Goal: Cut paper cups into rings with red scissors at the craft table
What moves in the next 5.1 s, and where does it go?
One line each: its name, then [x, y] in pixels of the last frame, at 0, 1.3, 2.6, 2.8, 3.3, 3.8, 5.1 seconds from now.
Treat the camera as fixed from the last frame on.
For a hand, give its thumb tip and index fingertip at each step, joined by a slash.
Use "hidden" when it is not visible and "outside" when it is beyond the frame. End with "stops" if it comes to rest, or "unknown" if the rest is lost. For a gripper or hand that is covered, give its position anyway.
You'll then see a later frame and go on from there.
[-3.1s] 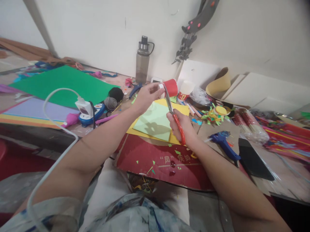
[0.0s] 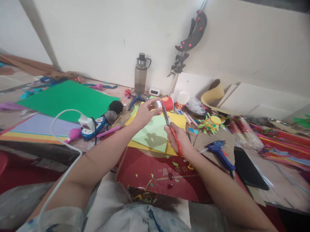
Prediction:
scissors with red and yellow handles: [170, 129] [173, 121] [171, 123] [171, 122] [171, 124] [180, 120] [176, 121]
red paper cup body: [167, 104] hidden [189, 123] [189, 123] [189, 123] hidden hidden
white paper cup base: [158, 104] [157, 107] [154, 109] [156, 111] [154, 111] [163, 106] [165, 108]
left hand: [163, 110]/[162, 100] [154, 92]/[161, 107] [154, 91]/[159, 108] [156, 93]/[159, 110] [156, 92]/[158, 114] [163, 109]/[162, 99] [162, 110]/[164, 102]
right hand: [163, 126]/[167, 133] [167, 123]/[171, 116] [167, 125]/[170, 122] [168, 125]/[171, 121] [167, 125]/[170, 121] [172, 119]/[174, 116] [170, 122]/[172, 118]

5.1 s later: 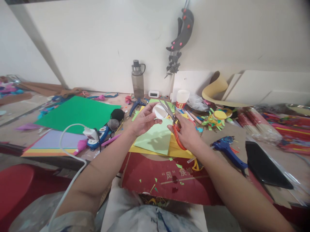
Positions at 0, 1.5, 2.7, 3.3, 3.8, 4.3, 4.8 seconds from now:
white paper cup base: [160, 111] [160, 112] [159, 114] [157, 114] [156, 115] stops
left hand: [157, 114]/[159, 105] [156, 114]/[160, 105] [153, 111]/[160, 108] [151, 111]/[157, 107] [151, 110]/[157, 110] stops

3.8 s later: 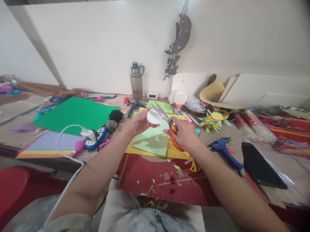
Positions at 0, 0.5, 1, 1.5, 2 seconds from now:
white paper cup base: [155, 116] [153, 117] [153, 117] [153, 117] [150, 110]
left hand: [149, 112]/[156, 111] [149, 111]/[156, 111] [150, 110]/[156, 112] [147, 110]/[156, 113] [145, 105]/[152, 106]

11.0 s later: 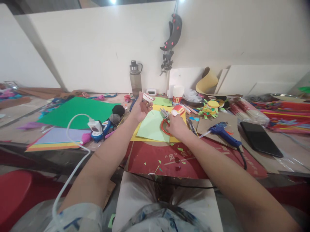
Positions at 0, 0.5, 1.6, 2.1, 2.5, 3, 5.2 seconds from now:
scissors with red and yellow handles: [167, 121] [173, 106] [170, 111] [168, 111] [168, 111] [168, 113] hidden
white paper cup base: [148, 98] [149, 95] [154, 100] [156, 100] [155, 101] [154, 101] [153, 99]
left hand: [142, 89]/[148, 95] [149, 97]/[146, 91] [156, 99]/[156, 98] [158, 100]/[157, 98] [158, 100]/[157, 98] [157, 100]/[156, 98] [155, 100]/[154, 96]
right hand: [169, 125]/[170, 118] [171, 110]/[175, 102] [162, 118]/[166, 108] [164, 113]/[165, 110] stops

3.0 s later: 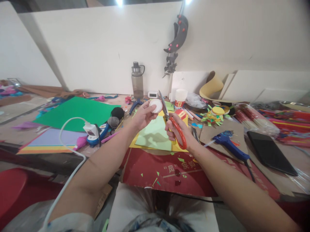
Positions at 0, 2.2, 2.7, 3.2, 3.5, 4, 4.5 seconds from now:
scissors with red and yellow handles: [169, 120] hidden [168, 121] [167, 121] [168, 122] [182, 117] [189, 112]
white paper cup base: [155, 106] [154, 104] [154, 104] [153, 104] [153, 104] [160, 117] [161, 128]
left hand: [158, 106]/[158, 102] [156, 105]/[155, 100] [156, 105]/[155, 101] [155, 105]/[155, 100] [155, 105]/[154, 100] [161, 115]/[161, 115] [163, 123]/[162, 126]

